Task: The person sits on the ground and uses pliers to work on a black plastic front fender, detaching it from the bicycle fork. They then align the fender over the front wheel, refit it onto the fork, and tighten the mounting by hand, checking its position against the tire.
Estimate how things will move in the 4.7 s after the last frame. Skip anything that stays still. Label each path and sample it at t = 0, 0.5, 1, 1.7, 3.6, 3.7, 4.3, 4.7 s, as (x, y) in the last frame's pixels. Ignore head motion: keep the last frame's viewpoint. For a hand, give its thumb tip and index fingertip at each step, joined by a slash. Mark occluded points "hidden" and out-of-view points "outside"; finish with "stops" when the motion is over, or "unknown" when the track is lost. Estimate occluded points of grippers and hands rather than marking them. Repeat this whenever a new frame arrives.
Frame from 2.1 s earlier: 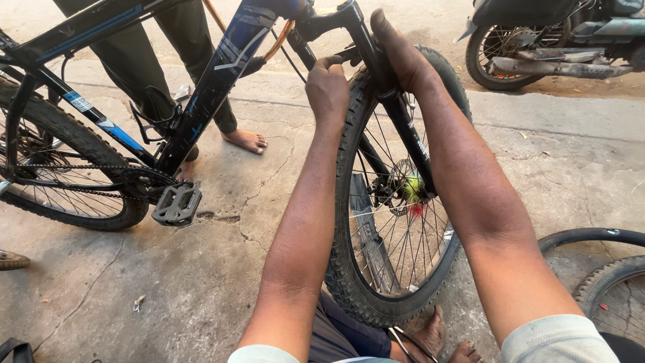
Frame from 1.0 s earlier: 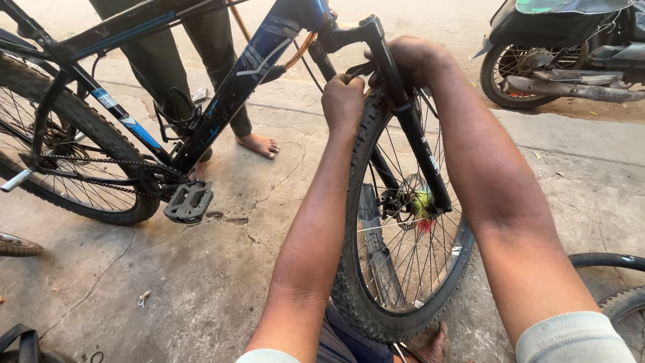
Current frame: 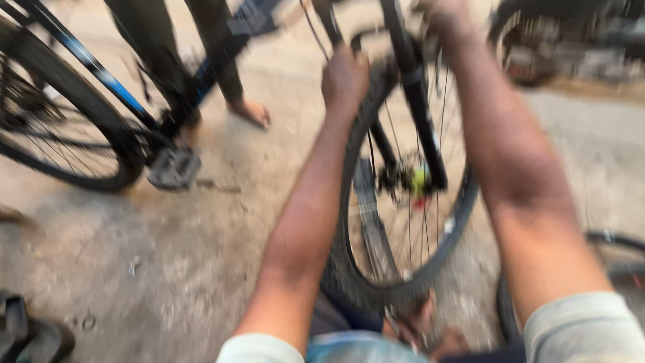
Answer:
black plastic front fender: hidden hidden hidden hidden (105, 242) (133, 235) (275, 156) (319, 164)
metal socket wrench: (439, 55) (492, 230) (516, 225) (516, 275) (296, 245) (303, 257) (342, 188) (360, 209)
long dark mounting bolt: hidden hidden (479, 210) (482, 243) hidden hidden hidden hidden
right hand: outside (500, 177)/(496, 184) (494, 209)/(494, 212) (496, 242)/(491, 241) (277, 256)/(261, 241) (277, 225)/(262, 221) (348, 120)/(340, 130) (353, 156)/(355, 162)

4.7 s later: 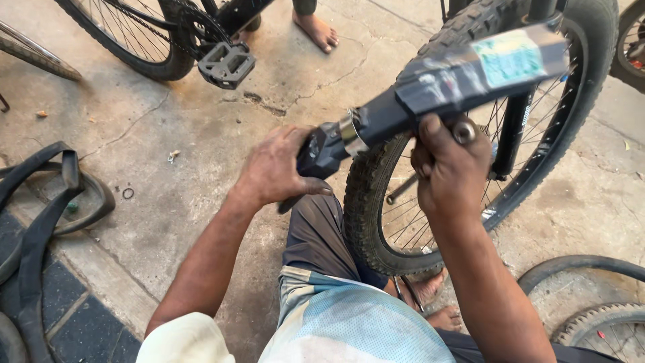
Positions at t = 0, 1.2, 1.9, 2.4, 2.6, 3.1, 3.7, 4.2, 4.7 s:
black plastic front fender: (388, 116) (439, 263) (336, 93) (410, 49) (452, 35) (483, 3) outside (441, 48) (436, 62)
metal socket wrench: (418, 176) (506, 212) (546, 234) (547, 248) (550, 251) (550, 249) (540, 240) (539, 232) (560, 129)
long dark mounting bolt: hidden (422, 227) (519, 182) (524, 196) (526, 198) (527, 199) (524, 180) (525, 175) hidden
left hand: (328, 195)/(311, 131) (331, 281)/(354, 217) (316, 161)/(285, 132) (385, 109)/(331, 104) (431, 89)/(370, 84) (494, 33)/(427, 39) (496, 41)/(448, 19) (490, 50)/(456, 23) (492, 58)/(471, 11)
right hand: (433, 118)/(432, 126) (471, 226)/(456, 220) (548, 189)/(543, 181) (550, 201)/(542, 194) (550, 204)/(541, 196) (550, 203)/(543, 196) (542, 194)/(534, 186) (539, 182)/(530, 176) (531, 115)/(544, 110)

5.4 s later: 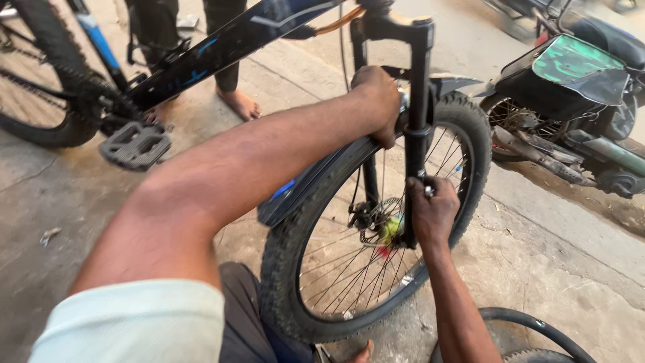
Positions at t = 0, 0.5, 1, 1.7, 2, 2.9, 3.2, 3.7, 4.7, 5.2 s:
black plastic front fender: (328, 164) (335, 156) (324, 156) (377, 105) (380, 101) (353, 107) (351, 110) (326, 114) (319, 119) (268, 141)
metal socket wrench: (428, 193) (425, 193) (423, 188) (416, 192) (428, 195) (489, 94) (494, 99) (571, 241) (574, 193) (558, 159)
long dark mounting bolt: hidden hidden hidden hidden hidden hidden hidden hidden (535, 133) (564, 134)
black and blue bicycle: (237, 40) (232, 48) (231, 52) (226, 40) (217, 44) (220, 33) (208, 47) (209, 52) (191, 61) (180, 74)
left hand: (382, 142)/(368, 112) (380, 143)/(370, 115) (385, 136)/(383, 107) (374, 136)/(324, 115) (377, 133)/(333, 117) (342, 145)/(304, 129) (335, 150)/(305, 125) (290, 152)/(284, 122) (299, 146)/(292, 131) (255, 166)/(242, 156)
right hand: (408, 181)/(421, 185) (408, 180)/(419, 186) (408, 177)/(418, 187) (401, 183)/(414, 188) (410, 186)/(416, 186) (471, 82)/(483, 86) (479, 91)/(489, 102) (516, 152)/(529, 167) (516, 135)/(540, 147) (543, 154)/(549, 155)

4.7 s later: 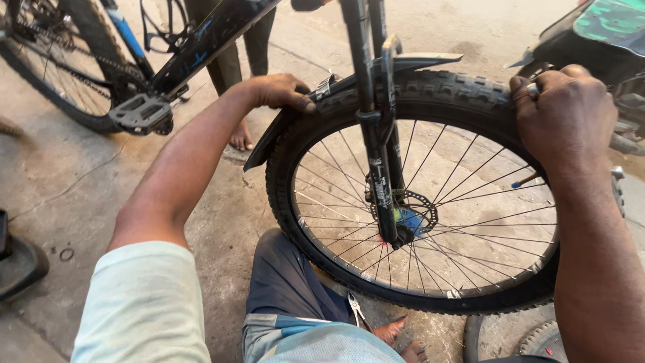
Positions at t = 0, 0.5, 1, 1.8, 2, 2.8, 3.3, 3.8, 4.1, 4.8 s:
black plastic front fender: (333, 89) (288, 112) (185, 224) (429, 237) (502, 224) outside (622, 91) (572, 96) (513, 80) (415, 75)
metal socket wrench: (574, 131) (563, 103) (409, 219) (621, 299) outside hidden hidden hidden hidden hidden
long dark mounting bolt: (534, 76) (567, 76) (608, 111) outside outside hidden hidden hidden hidden (555, 33)
black and blue bicycle: (217, 35) (208, 50) (207, 45) (207, 45) (207, 45) (207, 45) (213, 34) (217, 33) (230, 15) (230, 15)
left hand: (314, 113)/(310, 103) (276, 134)/(266, 129) (184, 275)/(204, 234) (364, 273)/(332, 222) (412, 244)/(378, 196) (431, 40)/(403, 51) (360, 74)/(363, 70) (375, 74)/(376, 76) (343, 95)/(345, 79) (299, 134)/(305, 109)
right hand: (514, 80)/(541, 90) (546, 98)/(554, 100) (368, 218)/(379, 187) (604, 256)/(604, 224) (615, 272)/(617, 248) outside outside outside (634, 105)/(642, 111) (521, 105)/(556, 66)

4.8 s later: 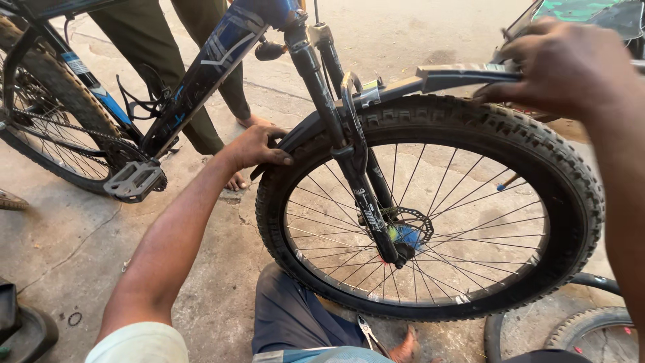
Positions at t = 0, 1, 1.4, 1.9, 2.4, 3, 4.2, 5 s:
black plastic front fender: (388, 93) (371, 105) (371, 105) (424, 120) (418, 118) (413, 103) (364, 101) (373, 99)
metal socket wrench: hidden (505, 85) (493, 86) (562, 160) (533, 150) (557, 143) (509, 94) (495, 61)
long dark mounting bolt: (507, 36) (485, 55) (477, 58) (567, 112) (538, 107) (543, 91) (474, 44) (371, 76)
left hand: (289, 163)/(292, 139) (310, 140)/(309, 124) (314, 142)/(303, 125) (380, 124)/(349, 121) (405, 91)/(386, 95) (402, 58)/(367, 78) (306, 149)/(303, 122) (318, 147)/(305, 122)
right hand: (490, 105)/(515, 64) (491, 81)/(488, 75) (482, 86)/(483, 80) (537, 141)/(551, 133) (523, 130)/(527, 128) (535, 114)/(531, 110) (473, 67)/(473, 69) (397, 58)/(386, 63)

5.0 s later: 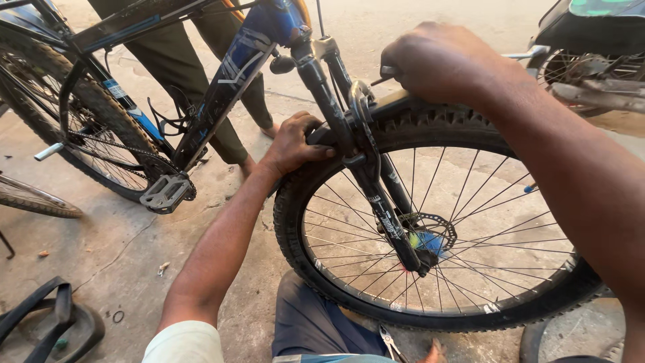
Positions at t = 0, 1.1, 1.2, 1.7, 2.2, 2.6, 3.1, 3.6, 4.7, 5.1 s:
black plastic front fender: (385, 104) (384, 108) (385, 109) (384, 108) (390, 106) (393, 102) (386, 103) (447, 73) stops
metal socket wrench: (509, 56) (457, 68) (456, 68) (457, 70) (478, 69) (478, 63) (475, 60) (523, 143) (474, 155) (458, 160)
left hand: (333, 154)/(321, 130) (343, 153)/(327, 125) (343, 154)/(327, 126) (345, 157)/(326, 129) (341, 154)/(322, 130) (345, 156)/(326, 129) (364, 154)/(354, 83) (371, 157)/(355, 86) (390, 157)/(358, 132) (390, 151)/(357, 129)
right hand: (406, 61)/(395, 67) (401, 84)/(405, 79) (405, 85)/(406, 79) (401, 91)/(400, 81) (400, 70)/(398, 75) (401, 75)/(405, 79) (398, 79)/(400, 80) (372, 111)/(412, 109) (365, 135)/(396, 104) (362, 131)/(389, 102)

